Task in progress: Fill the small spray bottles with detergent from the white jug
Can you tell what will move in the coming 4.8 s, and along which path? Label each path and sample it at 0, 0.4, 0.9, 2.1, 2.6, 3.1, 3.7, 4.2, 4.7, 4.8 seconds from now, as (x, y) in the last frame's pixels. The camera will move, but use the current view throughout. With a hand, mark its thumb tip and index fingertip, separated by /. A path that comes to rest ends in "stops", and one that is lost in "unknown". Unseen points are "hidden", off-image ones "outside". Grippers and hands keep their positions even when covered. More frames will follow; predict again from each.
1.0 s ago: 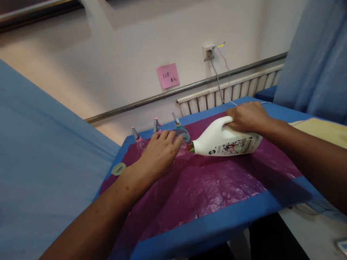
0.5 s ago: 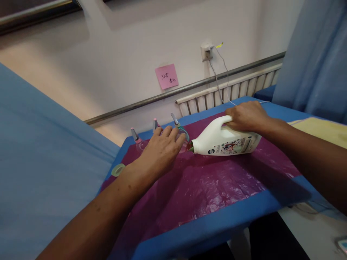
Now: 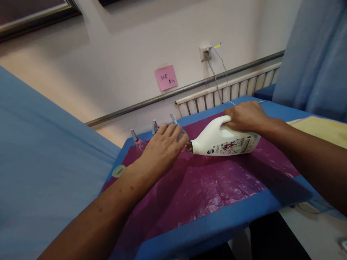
white detergent jug: (228, 140) (228, 138) (235, 131) (255, 113) (248, 114) (233, 117) stops
clear pink spray bottle: (183, 149) (183, 146) (183, 144) (193, 163) (197, 164) (200, 163) (194, 161) stops
pink and grey spray head: hidden hidden (124, 210) (124, 210) (124, 210) (124, 210) (109, 225) (169, 122) (178, 130) (180, 134)
left hand: (174, 145)/(185, 140) (167, 148)/(182, 134) (187, 155)/(178, 134) (200, 172)/(188, 154) (203, 173)/(190, 154) (188, 167)/(183, 160) (198, 170)/(186, 153) stops
right hand: (223, 122)/(228, 120) (226, 119)/(231, 118) (243, 114)/(246, 114) (252, 120)/(253, 115) unknown

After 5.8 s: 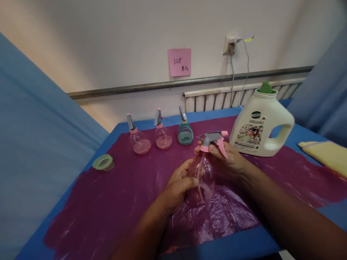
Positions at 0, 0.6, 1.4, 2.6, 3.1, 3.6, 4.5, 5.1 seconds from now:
clear pink spray bottle: (201, 177) (197, 169) (198, 172) (201, 176) stops
pink and grey spray head: (213, 139) (207, 142) (197, 144) (206, 138) stops
left hand: (199, 183)/(203, 166) (202, 180)/(193, 154) (202, 184)/(199, 151) (205, 185)/(198, 161) (202, 185)/(200, 152) (200, 185)/(200, 152) (200, 184)/(198, 150) (201, 182)/(198, 150)
right hand: (208, 147)/(200, 147) (200, 152)/(203, 147) (199, 151)/(198, 149) (211, 151)/(203, 144) (204, 153)/(201, 145) (201, 153)/(199, 149) (207, 151)/(204, 134) (201, 151)/(208, 143)

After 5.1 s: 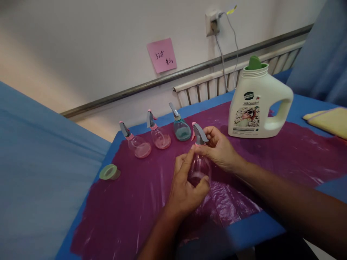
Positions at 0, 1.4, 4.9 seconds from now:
clear pink spray bottle: (200, 170) (200, 151) (197, 121)
pink and grey spray head: (199, 134) (205, 120) (200, 104)
left hand: (202, 177)/(194, 145) (206, 171)/(185, 147) (204, 179)/(207, 169)
right hand: (194, 147)/(203, 137) (200, 134)/(204, 123) unknown

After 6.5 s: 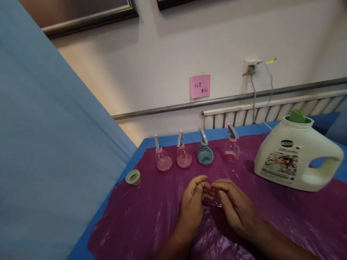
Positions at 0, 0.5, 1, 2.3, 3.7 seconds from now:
teal spray bottle: (205, 155) (205, 155) (205, 155) (205, 155) (215, 192)
green and grey spray head: (203, 136) (203, 136) (203, 136) (203, 136) (215, 178)
left hand: (204, 181)/(207, 180) (211, 184)/(211, 178) (214, 185)/(208, 189) (216, 194)/(210, 209) (226, 199)/(218, 181)
right hand: (221, 193)/(212, 190) (220, 183)/(218, 178) (215, 185)/(217, 187) (211, 149)/(212, 143) (221, 189)/(220, 164)

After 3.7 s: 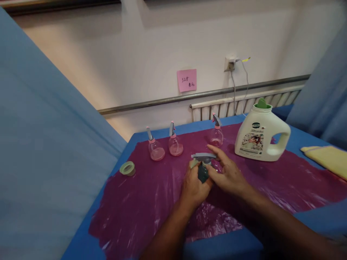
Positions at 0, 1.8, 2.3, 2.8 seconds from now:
teal spray bottle: (203, 173) hidden (210, 171) (207, 173)
green and grey spray head: (202, 158) hidden (130, 227) (122, 217)

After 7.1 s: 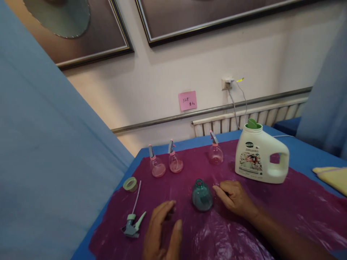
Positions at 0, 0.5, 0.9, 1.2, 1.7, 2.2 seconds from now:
right hand: (215, 186)/(227, 199) (216, 186)/(215, 188) (213, 193)/(209, 186) (215, 194)/(210, 184) (213, 196)/(209, 186) (213, 197)/(205, 182)

